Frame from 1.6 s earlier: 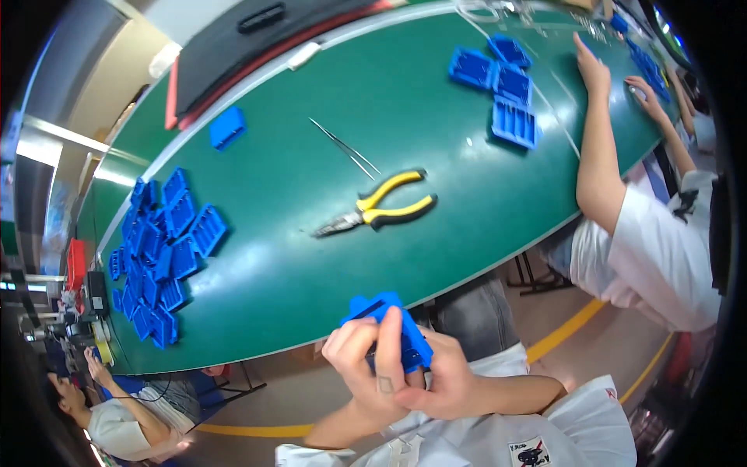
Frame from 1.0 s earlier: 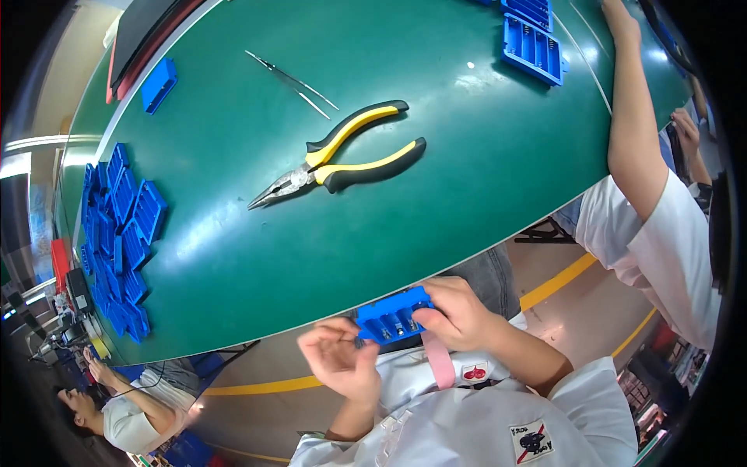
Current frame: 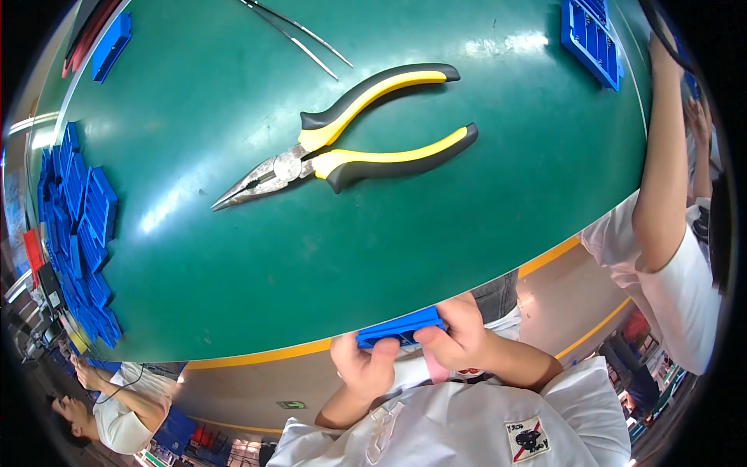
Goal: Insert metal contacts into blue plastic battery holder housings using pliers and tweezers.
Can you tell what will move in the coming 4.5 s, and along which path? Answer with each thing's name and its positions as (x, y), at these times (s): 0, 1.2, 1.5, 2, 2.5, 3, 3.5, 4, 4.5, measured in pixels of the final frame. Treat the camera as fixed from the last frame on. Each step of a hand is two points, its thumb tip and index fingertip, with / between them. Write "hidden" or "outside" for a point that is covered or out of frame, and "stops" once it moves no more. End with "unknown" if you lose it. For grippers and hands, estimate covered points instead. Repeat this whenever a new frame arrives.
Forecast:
blue plastic battery holder: (402, 328) (406, 340) (404, 344) (404, 337) (403, 337) (405, 337) (406, 344) stops
left hand: (393, 349)/(375, 305) (381, 357)/(379, 323) (369, 366)/(381, 328) (376, 354)/(384, 308) (370, 355)/(396, 320) (371, 364)/(389, 321) (367, 360)/(389, 329) (378, 370)/(374, 323) (369, 370)/(390, 330)
right hand: (408, 340)/(400, 299) (412, 344)/(403, 311) (416, 350)/(404, 316) (420, 329)/(402, 307) (421, 328)/(401, 312) (421, 332)/(405, 307) (419, 339)/(405, 319) (431, 341)/(408, 317) (428, 340)/(408, 319)

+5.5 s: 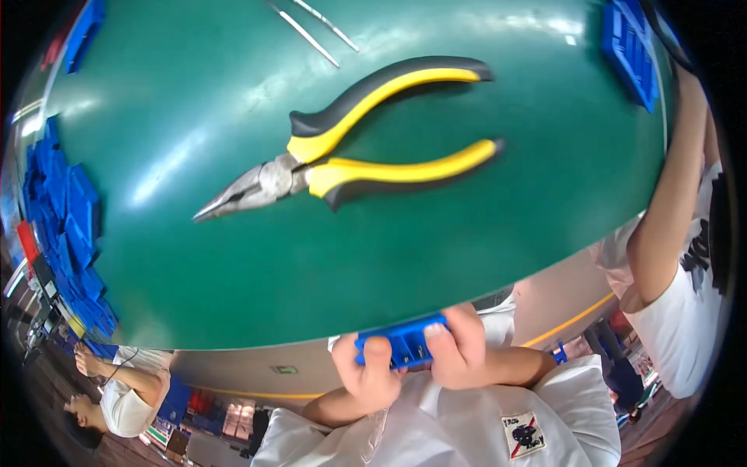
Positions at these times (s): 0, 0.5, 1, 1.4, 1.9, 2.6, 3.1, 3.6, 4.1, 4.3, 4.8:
blue plastic battery holder: (403, 342) (427, 347) (393, 336) (297, 345) (44, 258) hidden hidden hidden hidden hidden hidden
blue plastic battery holder: (630, 61) (630, 61) (630, 61) (630, 61) (630, 61) (630, 61) outside (41, 229) (86, 197) (88, 193) (91, 170)
yellow and black needle-nose pliers: (327, 160) (327, 160) (327, 160) (327, 160) (327, 160) (484, 269) (546, 250) (367, 199) (376, 201) (379, 197) (388, 195)
left hand: (365, 353)/(372, 322) (427, 380)/(360, 325) (384, 375)/(322, 300) (320, 363)/(255, 338) (51, 251)/(46, 268) (404, 35)/outside (551, 7)/outside (159, 122)/(70, 92) (187, 119)/(121, 53) (185, 116)/(122, 47) (182, 106)/(130, 41)
right hand: (422, 331)/(409, 312) (439, 342)/(427, 285) (438, 373)/(440, 284) (371, 372)/(321, 295) (406, 201)/(401, 129) (503, 349)/(534, 302) (555, 307)/(550, 300) (369, 291)/(360, 267) (369, 285)/(363, 267) (372, 277)/(366, 267) (379, 270)/(383, 260)

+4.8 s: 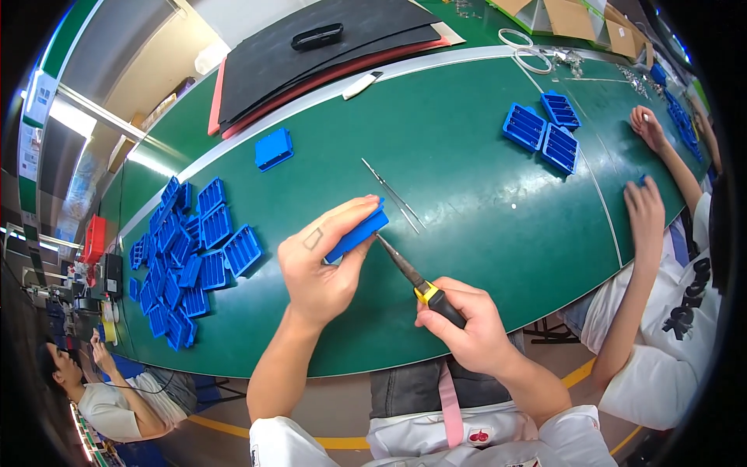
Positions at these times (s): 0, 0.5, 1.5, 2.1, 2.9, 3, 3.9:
blue plastic battery holder: (356, 233) (373, 238) (369, 234) (337, 217) (335, 243) (337, 243) (341, 247)
yellow and black needle-nose pliers: (431, 297) (421, 312) (418, 312) (434, 310) (417, 304) stops
left hand: (370, 232)/(371, 207) (396, 244)/(386, 213) (383, 234)/(379, 215) (353, 223)/(349, 189) (354, 247)/(349, 209) (358, 248)/(355, 208) (363, 244)/(361, 220)
right hand: (424, 318)/(426, 317) (416, 336)/(413, 333) (414, 332)/(414, 333) (423, 334)/(419, 328) (408, 322)/(399, 310) (408, 324)/(400, 313) (410, 327)/(405, 319)

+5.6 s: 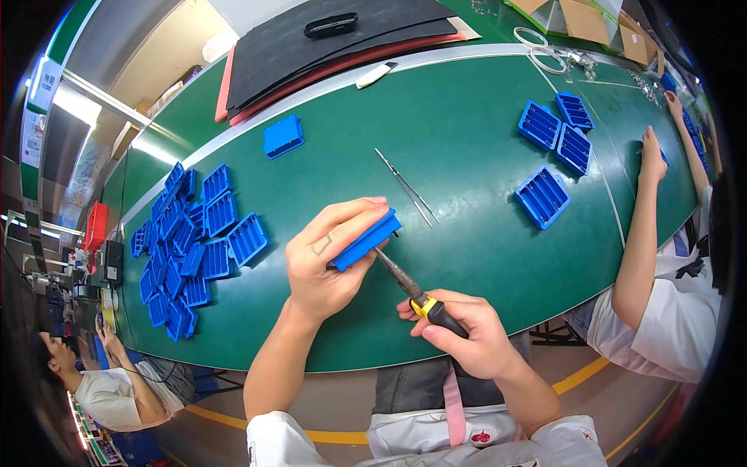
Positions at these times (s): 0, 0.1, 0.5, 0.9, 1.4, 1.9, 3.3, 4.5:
blue plastic battery holder: (365, 239) (366, 240) (367, 238) (371, 238) (376, 237) (375, 237) (402, 277) (439, 375)
yellow and black needle-nose pliers: (428, 308) (429, 309) (429, 306) (436, 312) (429, 316) (429, 316) (489, 262) (494, 264)
left hand: (382, 241)/(384, 212) (382, 242)/(385, 214) (376, 239)/(387, 210) (382, 236)/(390, 208) (390, 236)/(393, 207) (390, 235)/(390, 208) (409, 287)/(413, 266) (430, 379)/(421, 359)
right hand: (423, 332)/(414, 316) (427, 333)/(417, 330) (424, 331)/(419, 330) (428, 335)/(422, 336) (424, 342)/(417, 339) (423, 342)/(418, 339) (506, 290)/(516, 272) (438, 394)/(443, 348)

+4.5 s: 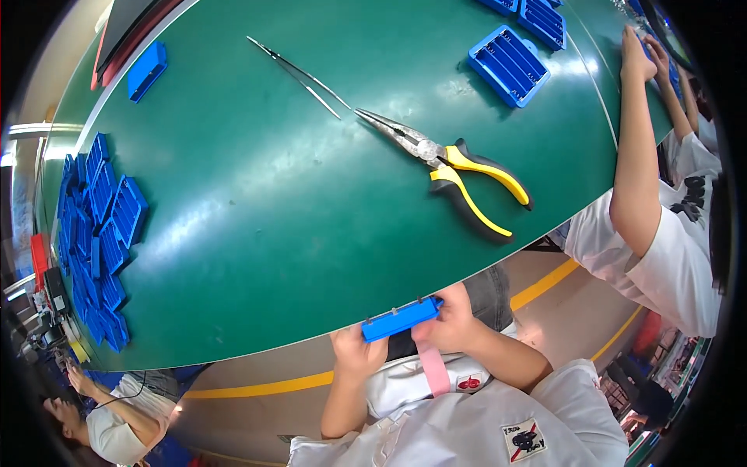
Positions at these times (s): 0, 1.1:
left hand: (392, 320)/(374, 299) (370, 358)/(371, 300)
right hand: (404, 352)/(397, 288) (399, 340)/(389, 317)

